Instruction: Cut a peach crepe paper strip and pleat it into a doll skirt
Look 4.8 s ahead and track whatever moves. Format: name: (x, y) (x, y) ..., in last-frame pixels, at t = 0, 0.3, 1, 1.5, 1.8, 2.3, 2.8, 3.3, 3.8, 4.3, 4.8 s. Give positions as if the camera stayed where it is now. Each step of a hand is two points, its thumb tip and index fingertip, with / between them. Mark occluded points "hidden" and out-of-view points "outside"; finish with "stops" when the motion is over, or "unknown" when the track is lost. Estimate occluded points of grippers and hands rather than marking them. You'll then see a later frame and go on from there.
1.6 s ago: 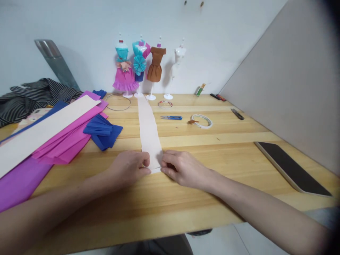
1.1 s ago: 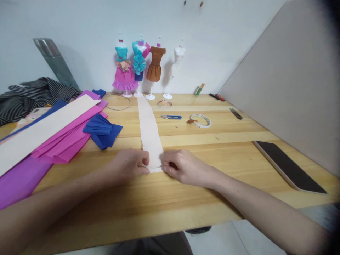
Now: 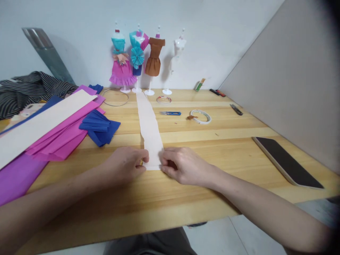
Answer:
pale peach crepe paper strip: (148, 125) (148, 125) (147, 125) (147, 126) (147, 126) (147, 127) (147, 127) (148, 128) (147, 127) (145, 112) (141, 92)
left hand: (140, 166)/(144, 166) (145, 168)/(142, 167) (144, 166)/(140, 170) (139, 169)/(138, 170) (138, 169)/(141, 168) (142, 170)/(144, 180) (141, 174)/(139, 174) (141, 177)/(138, 180) (147, 161)/(149, 158) (154, 142)/(145, 125) (137, 60)/(133, 75)
right hand: (165, 166)/(169, 169) (168, 166)/(169, 169) (170, 168)/(169, 169) (169, 168)/(168, 168) (168, 168)/(157, 174) (170, 167)/(163, 177) (165, 176)/(164, 174) (168, 177)/(169, 180) (164, 156)/(166, 158) (165, 131)/(168, 135) (151, 75)/(154, 81)

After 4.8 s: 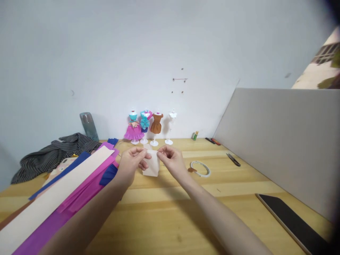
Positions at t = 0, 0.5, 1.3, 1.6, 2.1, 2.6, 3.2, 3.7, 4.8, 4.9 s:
left hand: (149, 151)/(146, 153) (150, 145)/(147, 144) (149, 147)/(144, 146) (150, 147)/(145, 147) (151, 148)/(145, 148) (150, 150)/(143, 148) (153, 152)/(150, 149) (150, 150)/(148, 145) (144, 149)/(149, 150) (144, 149)/(147, 149)
right hand: (157, 153)/(159, 155) (158, 146)/(161, 148) (159, 149)/(162, 150) (161, 148)/(163, 149) (160, 147)/(163, 148) (160, 150)/(164, 149) (160, 150)/(162, 149) (161, 149)/(160, 145) (162, 149)/(161, 148) (161, 149)/(161, 150)

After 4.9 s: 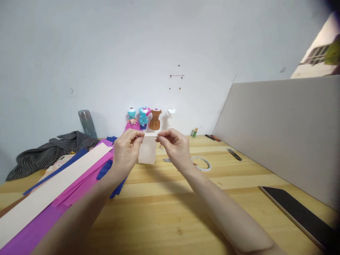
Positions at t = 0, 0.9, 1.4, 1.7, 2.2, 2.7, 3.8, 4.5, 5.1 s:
left hand: (141, 137)/(145, 137) (147, 136)/(145, 134) (147, 137)/(145, 135) (147, 136)/(144, 134) (148, 136)/(145, 135) (147, 136)/(145, 131) (145, 136)/(145, 130) (145, 137)/(144, 130) (148, 137)/(146, 134)

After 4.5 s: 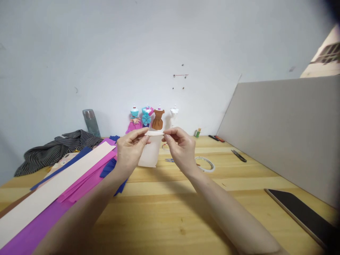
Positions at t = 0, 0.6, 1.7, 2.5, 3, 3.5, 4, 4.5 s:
left hand: (149, 136)/(148, 129) (152, 136)/(149, 133) (151, 136)/(149, 134) (155, 141)/(155, 141) (153, 139)/(151, 138) (149, 135)/(147, 134) stops
right hand: (166, 135)/(164, 135) (166, 134)/(165, 135) (167, 135)/(165, 132) (159, 142)/(162, 139) (163, 138)/(166, 139) stops

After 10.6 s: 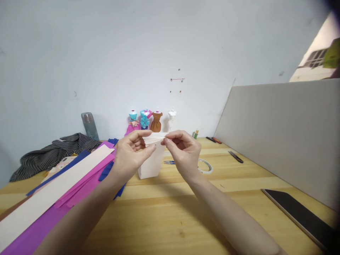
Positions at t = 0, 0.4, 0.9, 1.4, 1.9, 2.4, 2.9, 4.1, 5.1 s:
left hand: (157, 147)/(151, 134) (155, 142)/(152, 138) (151, 140)/(151, 138) stops
right hand: (165, 139)/(166, 140) (166, 139)/(167, 141) (166, 139)/(166, 137) (163, 141)/(162, 134) (163, 142)/(163, 140) (162, 140)/(165, 141) (164, 139)/(165, 141) (164, 140)/(168, 141) (166, 139)/(164, 135)

